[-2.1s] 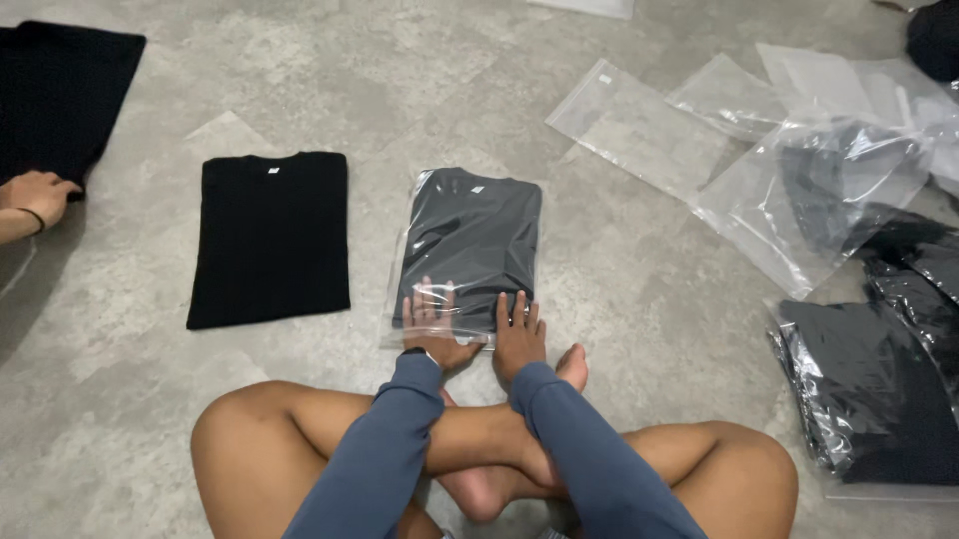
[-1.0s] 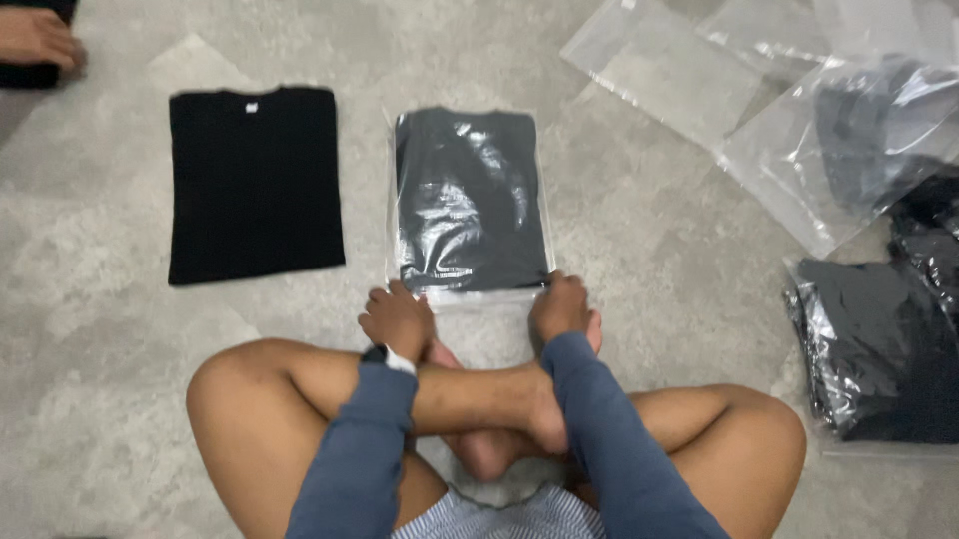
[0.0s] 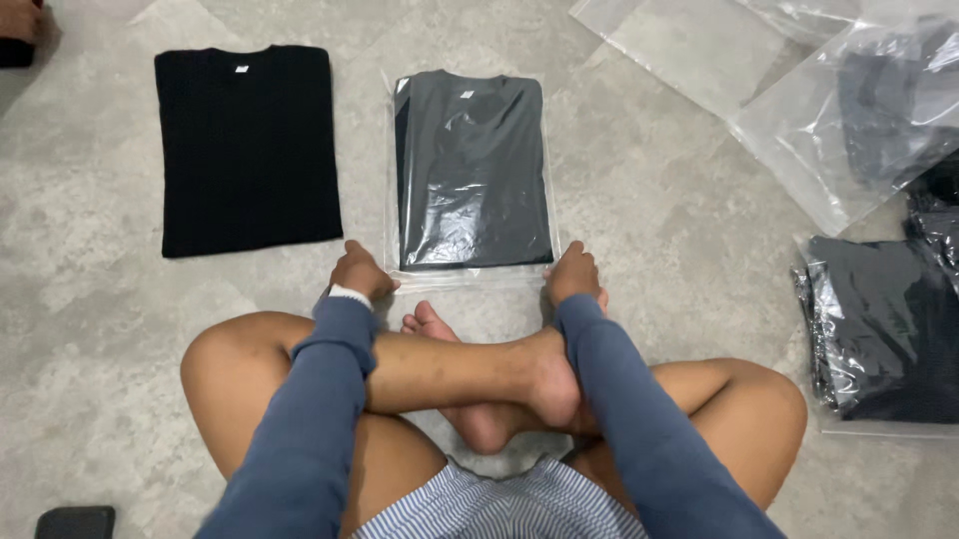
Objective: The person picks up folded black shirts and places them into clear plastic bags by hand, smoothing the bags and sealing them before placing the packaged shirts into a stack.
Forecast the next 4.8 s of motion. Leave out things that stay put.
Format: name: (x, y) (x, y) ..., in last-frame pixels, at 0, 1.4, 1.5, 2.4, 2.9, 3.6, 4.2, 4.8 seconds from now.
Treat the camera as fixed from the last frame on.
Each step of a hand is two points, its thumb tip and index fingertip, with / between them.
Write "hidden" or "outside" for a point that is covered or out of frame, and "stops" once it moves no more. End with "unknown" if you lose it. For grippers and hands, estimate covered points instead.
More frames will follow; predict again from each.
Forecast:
left hand: (393, 293)/(360, 269) (401, 298)/(366, 271) (400, 294)/(373, 271) (519, 304)/(524, 294) (514, 306)/(518, 293) (497, 314)/(492, 305) (497, 314)/(488, 296) (478, 299)/(464, 294)
right hand: (548, 278)/(572, 264) (563, 299)/(564, 294) (564, 297)/(564, 291) (558, 293)/(561, 292) (546, 298)/(550, 297) (526, 299)/(529, 297) (522, 299)/(524, 295) (514, 300)/(524, 299)

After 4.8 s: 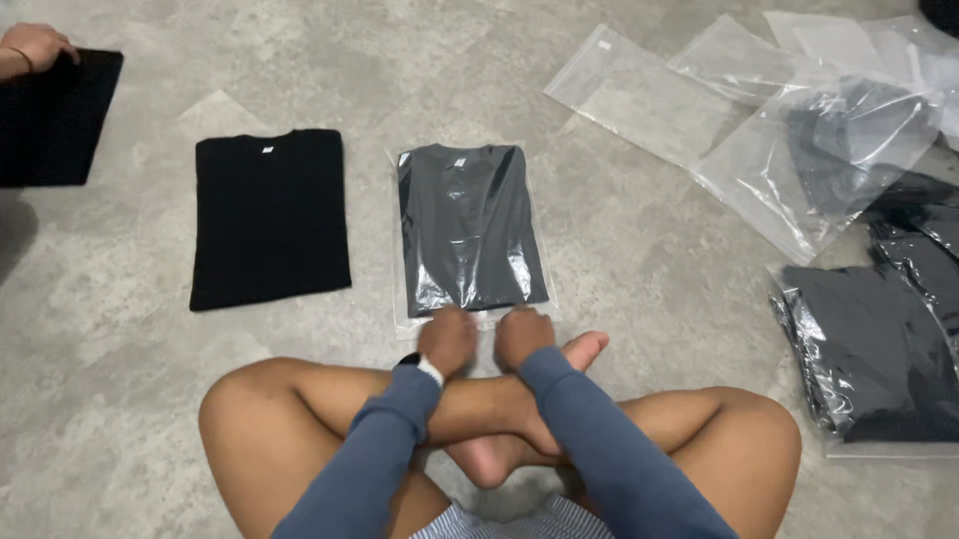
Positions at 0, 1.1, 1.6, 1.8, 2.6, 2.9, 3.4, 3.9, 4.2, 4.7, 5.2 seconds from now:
black shirt packaged in a clear bag: (470, 234) (600, 282) outside outside (868, 374) stops
folded black shirt: (271, 219) (271, 219) (271, 219) (271, 219) (271, 219) (271, 219) (271, 219) (271, 219) (284, 215) (286, 264) (302, 274)
clear plastic zip bag: (641, 99) (641, 99) (641, 99) (641, 99) (641, 99) (646, 109) (527, 185) (524, 175) (489, 190) (481, 198) (481, 198)
left hand: (472, 337)/(460, 335) (521, 301)/(513, 301) (871, 285)/(851, 276) (945, 515)/(905, 494) (511, 315)/(499, 265) (518, 310)/(503, 261) (493, 312)/(487, 292) (336, 300)/(320, 288) (232, 289)/(194, 305) (215, 344)/(199, 358) (244, 276)/(224, 266)
right hand: (506, 338)/(516, 337) (681, 298)/(684, 294) outside outside (645, 186)/(668, 158) (614, 143)/(638, 132) (564, 264)/(578, 237) (479, 258)/(487, 238) (502, 268)/(506, 256) (346, 317)/(354, 313) (326, 259)/(346, 243)

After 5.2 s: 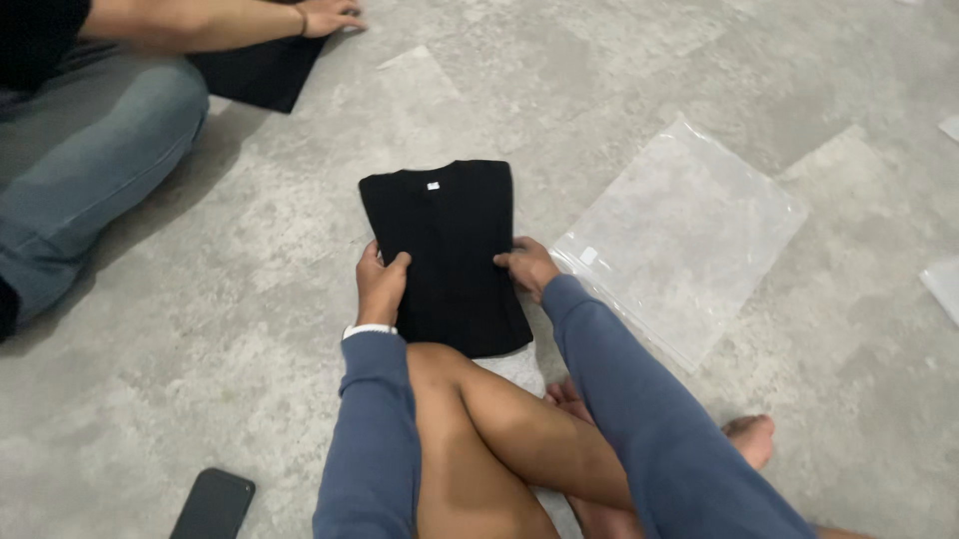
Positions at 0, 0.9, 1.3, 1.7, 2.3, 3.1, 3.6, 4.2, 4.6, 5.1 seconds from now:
folded black shirt: (445, 258) (728, 517) (726, 507) (649, 409) (634, 436) (637, 413) (640, 432) (657, 419) (609, 385) (649, 351)
clear plastic zip bag: (682, 243) (690, 249) (617, 248) (549, 272) (679, 296) (761, 313) (680, 287) (658, 261) (677, 315) (725, 329)
left hand: (412, 261)/(393, 243) (620, 323)/(639, 315) (631, 346)/(627, 345) (632, 336)/(631, 336) (761, 410)/(754, 404) (688, 382)/(682, 355) (669, 342)/(649, 336) (631, 355)/(667, 327) (724, 431)/(766, 417) (794, 528)/(828, 527)
right hand: (488, 260)/(506, 245) (814, 536)/(804, 524) (809, 521)/(797, 490) (706, 411)/(703, 397) (677, 416)/(665, 397) (709, 411)/(714, 377) (714, 438)/(716, 413) (736, 423)/(741, 434) (686, 373)/(684, 351) (685, 368)/(679, 352)

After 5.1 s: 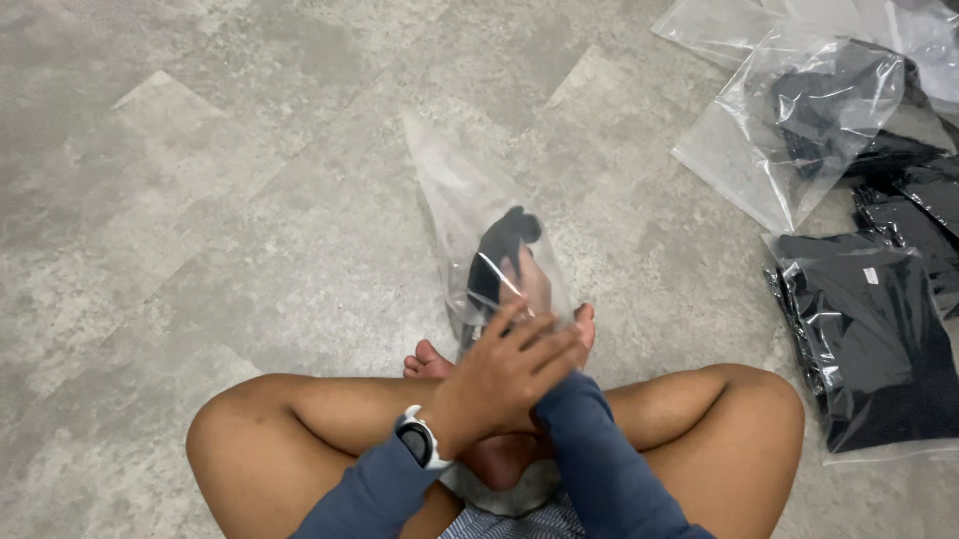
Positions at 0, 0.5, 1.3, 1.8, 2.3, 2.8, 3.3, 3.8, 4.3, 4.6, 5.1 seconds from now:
folded black shirt: (494, 284) (481, 246) (477, 243) (481, 239) (468, 231) (466, 230) (463, 209) (470, 193) (474, 176) (475, 173) (477, 194)
clear plastic zip bag: (482, 232) (481, 215) (477, 203) (482, 202) (475, 202) (476, 197) (471, 183) (476, 171) (480, 165) (478, 173) (480, 194)
left hand: (565, 368)/(586, 355) (475, 327)/(491, 278) (483, 344)/(483, 314) (471, 294)/(483, 262) (474, 281)/(473, 247) (492, 223)/(449, 184) (500, 159)/(439, 148) (521, 165)/(457, 150) (525, 141)/(459, 128) (496, 190)/(470, 168) (487, 266)/(444, 228)
right hand: (503, 284)/(498, 273) (471, 213)/(479, 195) (487, 279)/(510, 248) (479, 336)/(482, 301) (469, 287)/(459, 274) (478, 280)/(462, 266) (487, 279)/(466, 255) (492, 270)/(473, 253) (497, 277)/(481, 250) (535, 263)/(558, 234) (549, 283)/(560, 268)

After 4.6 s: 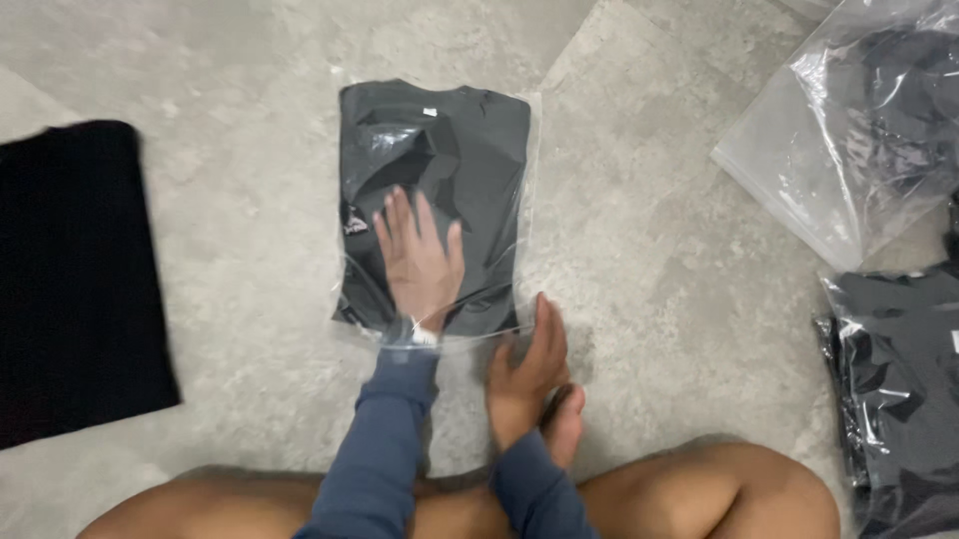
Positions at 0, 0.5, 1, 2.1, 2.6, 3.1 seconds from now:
folded black shirt: (432, 210) (432, 245) (436, 262) (440, 242) (445, 232) (449, 243)
clear plastic zip bag: (435, 210) (436, 245) (438, 264) (442, 252) (445, 241) (449, 251)
left hand: (460, 233)/(424, 203) (448, 340)/(389, 293) (482, 387)/(431, 320) (472, 386)/(438, 329) (432, 393)/(388, 357) (339, 370)/(334, 374)
right hand: (510, 344)/(541, 306) (531, 353)/(546, 334) (521, 385)/(559, 349) (545, 358)/(548, 349) (543, 359)/(559, 348) (556, 357)/(567, 347)

